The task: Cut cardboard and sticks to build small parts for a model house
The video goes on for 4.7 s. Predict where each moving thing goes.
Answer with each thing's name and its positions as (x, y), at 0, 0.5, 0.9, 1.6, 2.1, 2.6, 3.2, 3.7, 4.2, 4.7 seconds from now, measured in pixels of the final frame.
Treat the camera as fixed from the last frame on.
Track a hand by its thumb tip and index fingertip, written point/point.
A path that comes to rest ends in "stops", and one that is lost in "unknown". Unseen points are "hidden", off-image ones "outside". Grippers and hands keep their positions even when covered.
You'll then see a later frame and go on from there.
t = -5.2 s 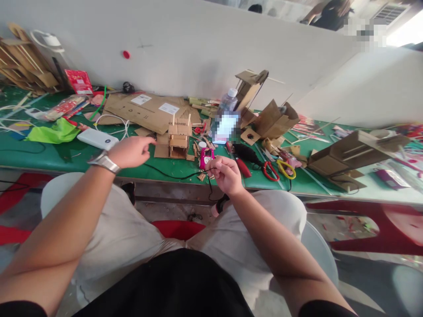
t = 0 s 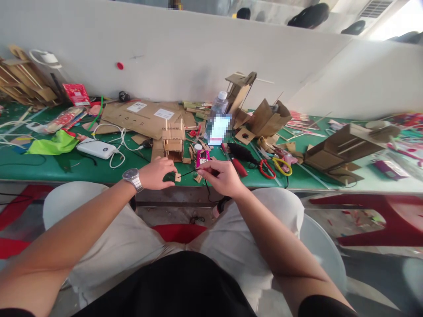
thin black cord: (187, 173) (188, 174) (182, 168) (170, 171) (171, 168) (171, 167) (171, 167) (173, 165) (174, 162) (169, 165)
small cardboard square: (178, 177) (178, 169) (170, 165) (154, 164) (153, 159) (152, 158) (152, 159) (152, 157) (154, 157) (146, 159)
left hand: (174, 182)/(176, 175) (176, 168)/(176, 173) (167, 166)/(168, 168) (152, 163)/(153, 165) (149, 158)/(149, 161) (152, 156)/(143, 160) (153, 155)/(149, 161) (148, 156)/(153, 154) (154, 160)/(153, 155) (145, 157)/(144, 158)
right hand: (198, 170)/(197, 172) (201, 166)/(200, 167) (198, 167)/(198, 169) (188, 182)/(187, 175) (189, 179)/(190, 182) (189, 178)/(189, 181) (189, 178)/(189, 181) (197, 170)/(196, 174) (197, 168)/(197, 173) (193, 174)/(192, 177)

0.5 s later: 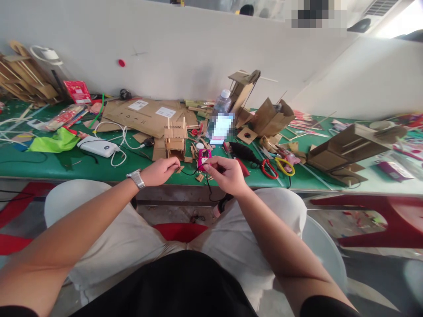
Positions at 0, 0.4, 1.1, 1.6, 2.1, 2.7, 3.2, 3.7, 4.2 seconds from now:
thin black cord: (190, 173) (184, 167) (172, 171) (173, 168) (173, 167) (173, 166) (175, 164) (176, 162) (171, 164)
small cardboard square: (180, 168) (172, 164) (155, 163) (154, 158) (154, 157) (153, 158) (154, 156) (156, 156) (148, 158)
left hand: (178, 167)/(177, 172) (169, 165)/(170, 167) (154, 162)/(154, 164) (151, 157)/(151, 160) (154, 155)/(145, 159) (155, 154)/(151, 160) (149, 155)/(155, 153) (156, 159)/(155, 154) (146, 156)/(145, 157)
right hand: (204, 166)/(203, 167) (200, 167)/(200, 169) (190, 182)/(188, 175) (191, 178)/(191, 181) (190, 178)/(191, 181) (191, 177)/(191, 180) (199, 169)/(198, 174) (199, 168)/(199, 173) (195, 173)/(194, 177)

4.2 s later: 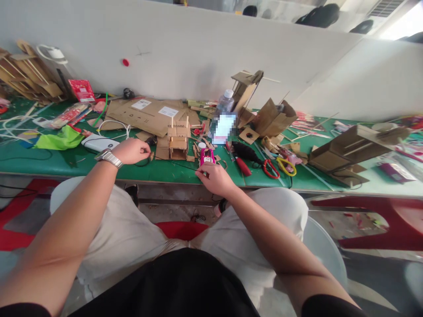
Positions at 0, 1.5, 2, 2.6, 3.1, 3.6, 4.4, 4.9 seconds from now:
thin black cord: (174, 163) (183, 177) (182, 172) (185, 172) (185, 177) stops
left hand: (149, 155)/(149, 156) (182, 166)/(181, 173) (173, 161)/(173, 169) (183, 170)/(184, 172) (186, 171)/(184, 175) (190, 183)/(185, 186) (186, 187)/(184, 189) (183, 185)/(179, 189)
right hand: (197, 172)/(196, 175) (187, 183)/(186, 184) (193, 175)/(190, 175) (192, 173)/(187, 172) (188, 180)/(187, 179) (186, 180)/(185, 181) (184, 180)/(184, 183) (184, 177)/(185, 180)

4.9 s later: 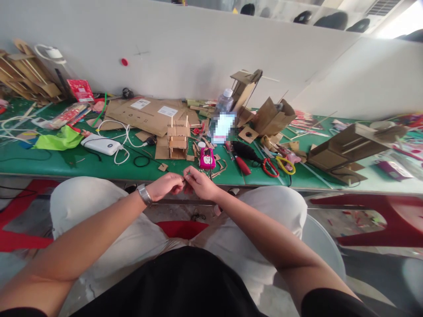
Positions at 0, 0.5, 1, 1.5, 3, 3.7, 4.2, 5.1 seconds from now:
thin black cord: (183, 179) (183, 174) (184, 174) (185, 173) (185, 173) (186, 174) (186, 173) (187, 169)
left hand: (184, 184)/(179, 188) (183, 172)/(181, 174) (188, 176)/(184, 177) (188, 172)/(184, 175) (186, 175)/(185, 175) (187, 176)/(186, 176) (186, 175)/(185, 177) (185, 173)/(183, 175)
right hand: (184, 176)/(186, 179) (188, 175)/(187, 175) (187, 173)/(186, 173) (188, 172)/(186, 171) (187, 173)/(187, 175) (187, 171)/(187, 174) (186, 173)/(186, 175) (192, 167)/(191, 170)

